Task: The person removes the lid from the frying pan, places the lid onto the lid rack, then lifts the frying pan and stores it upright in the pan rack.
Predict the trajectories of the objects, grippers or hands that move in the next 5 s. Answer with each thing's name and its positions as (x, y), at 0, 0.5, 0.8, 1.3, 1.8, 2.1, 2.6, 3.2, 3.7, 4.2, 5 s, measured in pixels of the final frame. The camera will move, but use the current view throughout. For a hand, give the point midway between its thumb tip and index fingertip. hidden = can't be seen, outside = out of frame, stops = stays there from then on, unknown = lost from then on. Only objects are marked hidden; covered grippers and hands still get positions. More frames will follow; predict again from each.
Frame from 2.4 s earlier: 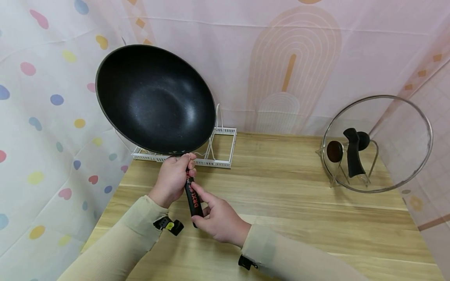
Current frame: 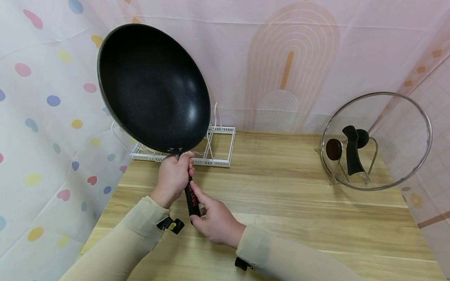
black frying pan: (155, 91) (155, 90) (156, 90) (160, 92) (164, 94) (167, 96) (170, 99) (175, 103) (179, 106) (182, 109) (185, 114)
left hand: (182, 155) (182, 156) (183, 156) (184, 159) (186, 161) (186, 163) (187, 162) (190, 164) (192, 166) stops
right hand: (180, 197) (181, 197) (181, 197) (181, 198) (183, 200) (183, 200) (184, 200) (186, 201) (188, 201) (190, 202) (190, 204)

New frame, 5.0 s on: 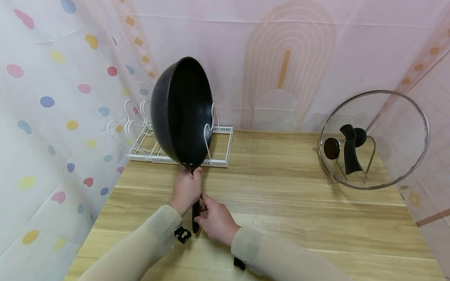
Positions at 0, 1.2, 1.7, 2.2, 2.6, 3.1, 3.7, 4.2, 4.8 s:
black frying pan: (182, 114) (185, 121) (186, 123) stops
left hand: (191, 170) (193, 174) (193, 176) stops

